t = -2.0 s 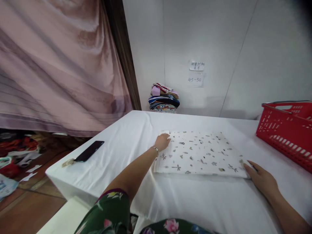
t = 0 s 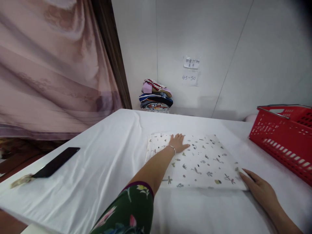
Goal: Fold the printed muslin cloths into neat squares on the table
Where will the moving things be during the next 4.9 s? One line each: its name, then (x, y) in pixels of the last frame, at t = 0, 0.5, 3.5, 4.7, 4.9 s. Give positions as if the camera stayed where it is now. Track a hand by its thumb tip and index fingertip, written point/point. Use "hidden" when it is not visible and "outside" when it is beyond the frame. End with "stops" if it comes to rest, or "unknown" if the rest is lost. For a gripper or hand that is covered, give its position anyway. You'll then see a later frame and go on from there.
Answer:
left hand: (191, 144)/(185, 135) (181, 157)/(177, 145) (149, 139)/(150, 140) (180, 175)/(182, 163) (180, 164)/(180, 157)
right hand: (241, 172)/(242, 170) (242, 173)/(242, 171) (242, 172)/(243, 171) (237, 162)/(236, 165) (230, 151)/(226, 150)

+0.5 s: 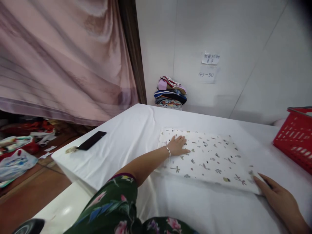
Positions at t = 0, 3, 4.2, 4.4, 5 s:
white printed muslin cloth: (207, 158) (203, 159) (202, 155) (198, 154) (176, 148)
left hand: (190, 151)/(187, 140) (161, 131)/(161, 133) (188, 166)/(190, 156) (188, 156)/(189, 151) (160, 134)/(169, 141)
right hand: (256, 177)/(257, 176) (256, 177)/(258, 176) (250, 164)/(249, 168) (243, 151)/(239, 151) (155, 170)/(152, 164)

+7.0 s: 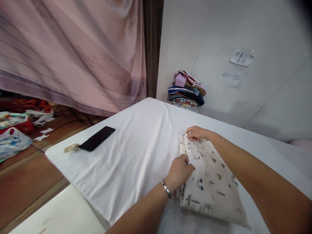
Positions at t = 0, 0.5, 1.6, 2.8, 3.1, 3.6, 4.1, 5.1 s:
left hand: (189, 167)/(187, 166) (189, 168)/(187, 167) (188, 166)/(187, 165) (186, 164)/(186, 162) (184, 166)/(184, 163) (184, 166)/(184, 163) (184, 168)/(184, 161) (185, 152)/(184, 153)
right hand: (188, 138)/(186, 137) (188, 136)/(186, 137) (185, 135)/(183, 133) (185, 134)/(182, 133) (184, 135)/(181, 135) (187, 138)/(183, 132) (190, 156)/(186, 149) (187, 202)/(179, 182)

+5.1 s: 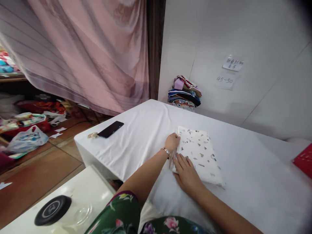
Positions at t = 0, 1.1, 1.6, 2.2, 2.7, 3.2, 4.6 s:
white printed muslin cloth: (197, 155) (200, 155) (195, 156) (195, 157) (195, 156) (200, 153) (201, 144)
left hand: (179, 139)/(178, 140) (188, 134)/(186, 127) (190, 136)/(185, 129) (187, 133)/(182, 128) (181, 131)/(175, 127) (184, 130)/(186, 129) (181, 158)/(192, 154)
right hand: (178, 172)/(173, 158) (175, 173)/(170, 160) (200, 140)/(199, 131) (203, 138)/(204, 134) (203, 130)/(201, 132) (209, 128)/(208, 115) (229, 169)/(221, 161)

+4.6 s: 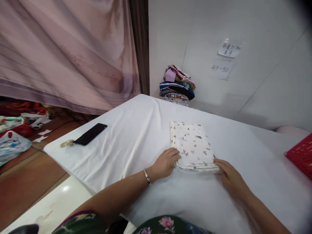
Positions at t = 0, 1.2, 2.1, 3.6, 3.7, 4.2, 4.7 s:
white printed muslin cloth: (193, 147) (184, 150) (183, 150) (192, 147) stops
left hand: (170, 165)/(182, 159) (184, 179)/(184, 167) (183, 180)/(183, 167) (171, 133)/(169, 129) (173, 127)/(168, 124) (178, 118)/(176, 119) (176, 121)/(174, 120)
right hand: (222, 172)/(214, 163) (170, 127)/(173, 125) (172, 127)/(169, 125) (205, 135)/(207, 131) (205, 138)/(208, 134) (206, 141)/(209, 137) (199, 132)/(202, 126)

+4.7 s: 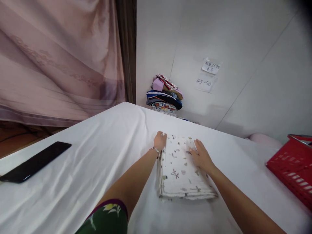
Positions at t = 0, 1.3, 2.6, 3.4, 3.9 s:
left hand: (165, 135)/(163, 133) (165, 145)/(162, 143) (167, 146)/(163, 145) (169, 144)/(163, 145) (164, 144)/(161, 144)
right hand: (190, 148)/(193, 140) (177, 175)/(177, 162) (166, 203)/(159, 186) stops

